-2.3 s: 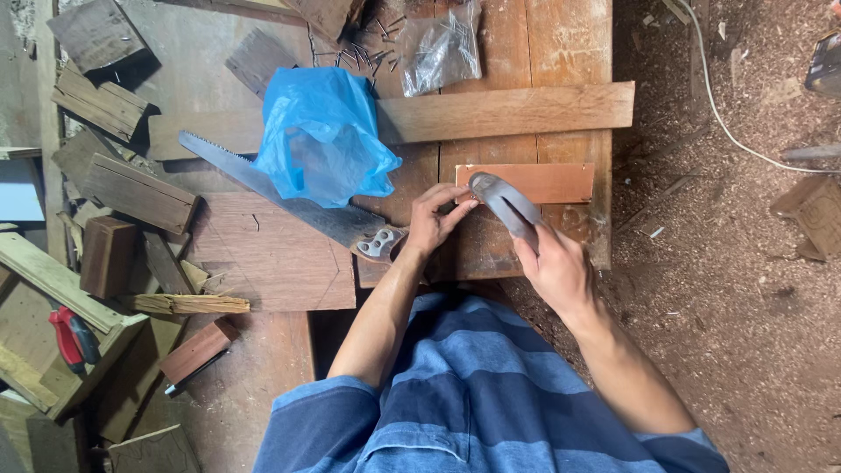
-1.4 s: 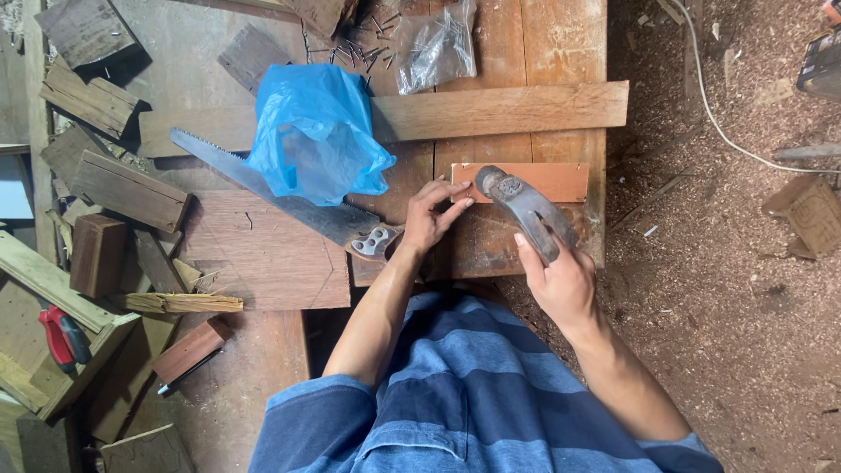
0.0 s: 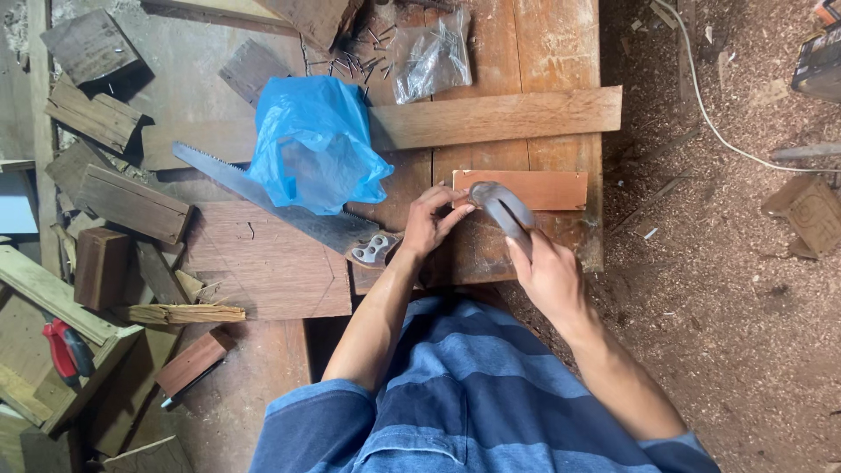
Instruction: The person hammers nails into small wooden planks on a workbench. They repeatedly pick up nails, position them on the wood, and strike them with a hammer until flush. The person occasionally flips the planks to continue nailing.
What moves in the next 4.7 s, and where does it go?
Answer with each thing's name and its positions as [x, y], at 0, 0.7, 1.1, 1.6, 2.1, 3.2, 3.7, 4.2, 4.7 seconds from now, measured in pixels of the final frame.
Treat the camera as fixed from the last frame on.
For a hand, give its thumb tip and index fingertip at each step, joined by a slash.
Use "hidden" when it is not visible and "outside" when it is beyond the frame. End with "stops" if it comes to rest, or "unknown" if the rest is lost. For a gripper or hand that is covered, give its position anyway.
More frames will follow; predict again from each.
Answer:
claw hammer with wooden handle: [506, 214] [497, 212] [504, 209] [608, 205] [652, 228] [630, 233] [620, 229] [600, 227] [616, 229]
small orange wooden planks nailed into an L shape: [520, 191] [520, 189] [519, 190] [518, 193] [521, 192] [502, 188] stops
left hand: [470, 209]/[465, 193] [470, 206]/[462, 195] [471, 208]/[466, 194] [470, 211]/[463, 175] [467, 214]/[440, 144] [539, 216]/[541, 162] [550, 219]/[539, 164] [560, 220]/[542, 165] [560, 219]/[545, 167]
right hand: [509, 240]/[514, 235] [502, 237]/[509, 237] [505, 234]/[512, 236] [590, 236]/[595, 237] [628, 257]/[628, 266] [616, 260]/[618, 266] [605, 256]/[608, 262] [602, 255]/[606, 259] [613, 260]/[616, 257]

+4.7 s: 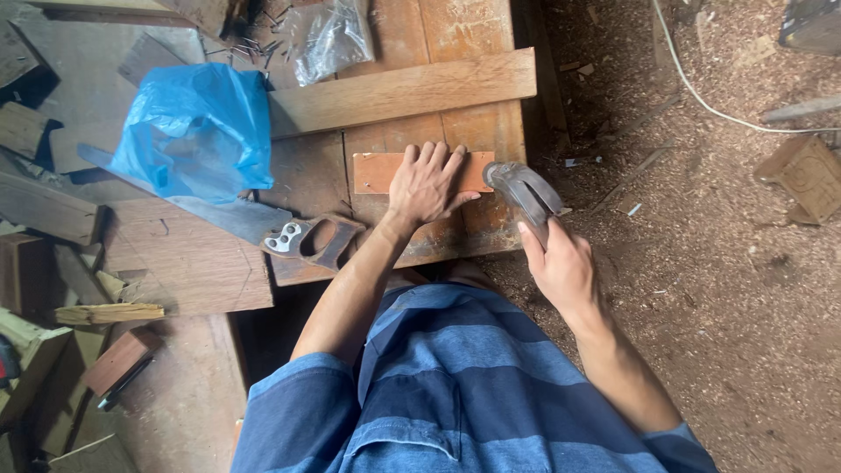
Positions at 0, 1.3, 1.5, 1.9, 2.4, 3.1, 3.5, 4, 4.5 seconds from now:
claw hammer with wooden handle: [527, 197] [548, 209] [522, 203] [528, 200] [557, 204] [512, 204] [573, 189] [557, 189] [514, 177]
left hand: [479, 194]/[459, 142] [480, 196]/[461, 147] [478, 199]/[459, 150] [479, 197]/[459, 148] [479, 197]/[459, 147] [477, 195]/[460, 146] [464, 197]/[465, 135] [480, 173]/[459, 131] [448, 202]/[434, 155]
right hand: [526, 229]/[532, 226] [538, 237]/[545, 221] [526, 234]/[532, 237] [527, 230]/[531, 232] [542, 240]/[554, 221] [518, 234]/[524, 240] [559, 220]/[568, 228] [547, 221]/[555, 224] [519, 208]/[529, 214]

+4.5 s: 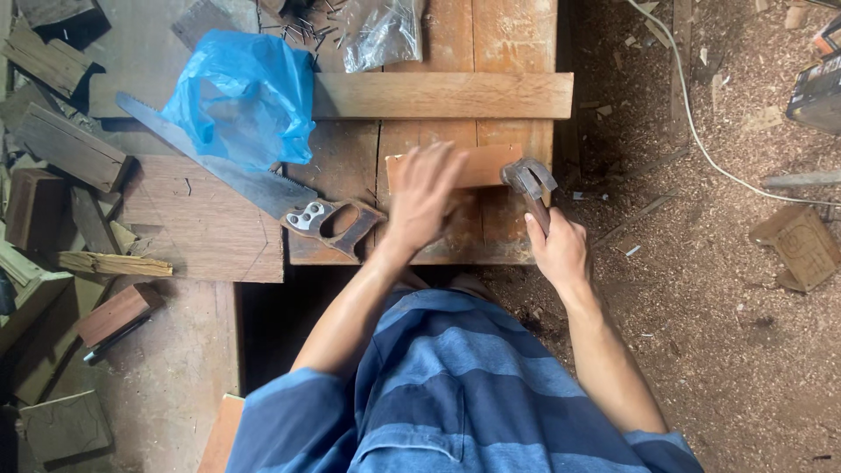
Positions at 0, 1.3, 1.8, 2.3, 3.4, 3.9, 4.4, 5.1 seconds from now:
claw hammer with wooden handle: [531, 187] [449, 204] [452, 200] [424, 202] [426, 203] [448, 204] [458, 205] [442, 210]
small orange wooden planks nailed into an L shape: [453, 168] [450, 172] [451, 175] [452, 177] [451, 190] [454, 189] [453, 188] [459, 194]
left hand: [465, 199]/[461, 150] [401, 203]/[387, 156] [401, 201]/[388, 155] [398, 200]/[388, 153] [397, 208]/[393, 161] stops
right hand: [531, 216]/[540, 225] [436, 236]/[456, 216] [442, 233]/[447, 248] [427, 231]/[440, 234] [423, 234]/[431, 230] [443, 239]/[451, 231] [446, 238]/[457, 228] [439, 241]/[446, 242]

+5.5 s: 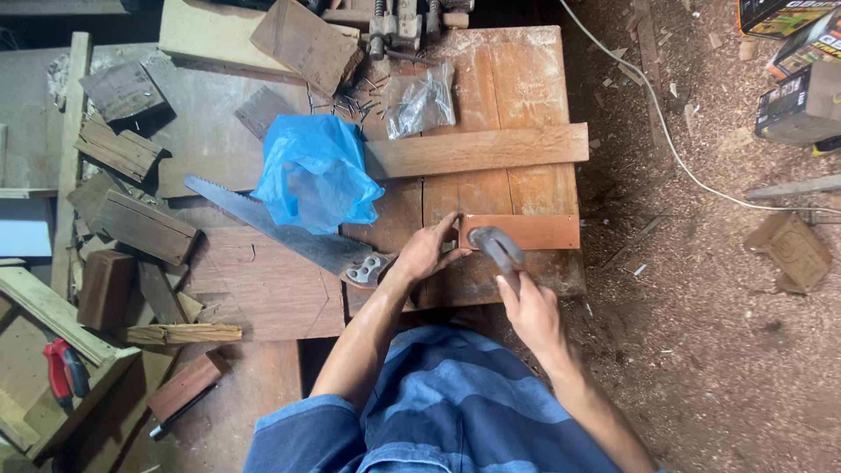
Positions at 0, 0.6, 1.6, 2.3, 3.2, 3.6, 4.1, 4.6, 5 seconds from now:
claw hammer with wooden handle: [499, 252] [534, 269] [505, 252] [519, 243] [498, 244] [497, 248] [517, 241] [525, 238] [528, 239]
right hand: [503, 285]/[507, 280] [521, 288]/[525, 276] [505, 278]/[507, 272] [513, 273]/[519, 274] [506, 275]/[510, 281] [505, 277]/[509, 283] [516, 272]/[527, 277] [524, 270]/[532, 265] [522, 267]/[532, 259]

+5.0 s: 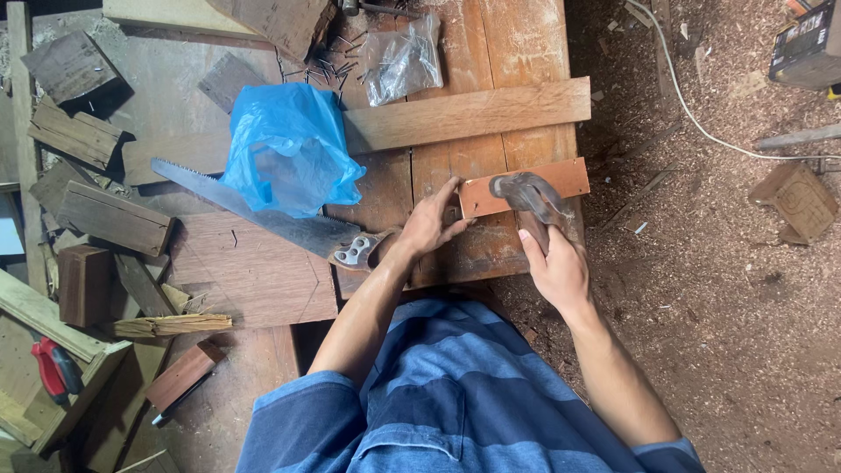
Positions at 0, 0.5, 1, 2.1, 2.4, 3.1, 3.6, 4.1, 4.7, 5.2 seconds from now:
claw hammer with wooden handle: [531, 205] [505, 216] [518, 192] [565, 205] [560, 204] [549, 204] [481, 221] [457, 233] [460, 230] [477, 232]
small orange wooden planks nailed into an L shape: [523, 188] [523, 178] [519, 175] [497, 191] [458, 187] [424, 205] [422, 207] [420, 209] [420, 208] [411, 206]
left hand: [467, 224]/[457, 176] [464, 219]/[451, 170] [465, 215]/[450, 169] [418, 214]/[426, 200] [383, 192]/[369, 177] [396, 196]/[369, 157] [397, 189]/[381, 180] [397, 186]/[391, 188] [396, 185]/[390, 183] [385, 188]/[378, 181]
right hand: [525, 234]/[535, 225] [508, 250]/[512, 262] [515, 222]/[526, 222] [554, 237]/[557, 248] [550, 236]/[555, 240] [541, 233]/[548, 243] [489, 248]/[498, 249] [478, 249]/[488, 248] [479, 245]/[489, 245] [480, 255]/[484, 248]

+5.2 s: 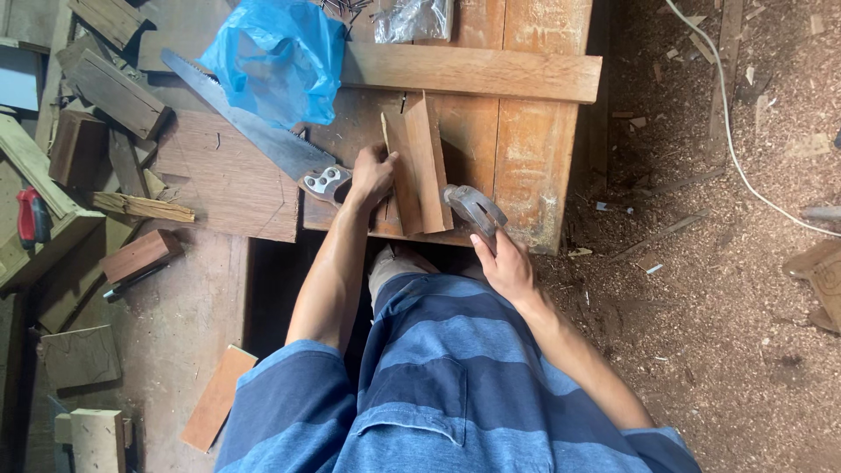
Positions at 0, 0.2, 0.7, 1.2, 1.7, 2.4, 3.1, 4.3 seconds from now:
claw hammer with wooden handle: [477, 214] [469, 211] [512, 186] [494, 189] [256, 281] [236, 291] [402, 141] [439, 128]
small orange wooden planks nailed into an L shape: [418, 166] [417, 167] [432, 177] [380, 202] [380, 202] [380, 202] [380, 202] hidden
left hand: [395, 151]/[390, 144] [395, 155]/[392, 148] [434, 180]/[419, 189] [431, 198]/[430, 207] [284, 276]/[301, 261] [258, 334]/[278, 342] [369, 137]/[367, 131] [379, 117]/[376, 111]
right hand: [475, 237]/[480, 232] [473, 234]/[477, 233] [494, 213]/[508, 209] [480, 219]/[499, 214] [267, 309]/[274, 288] [253, 310]/[260, 290] [392, 177]/[407, 167] [412, 156]/[433, 149]

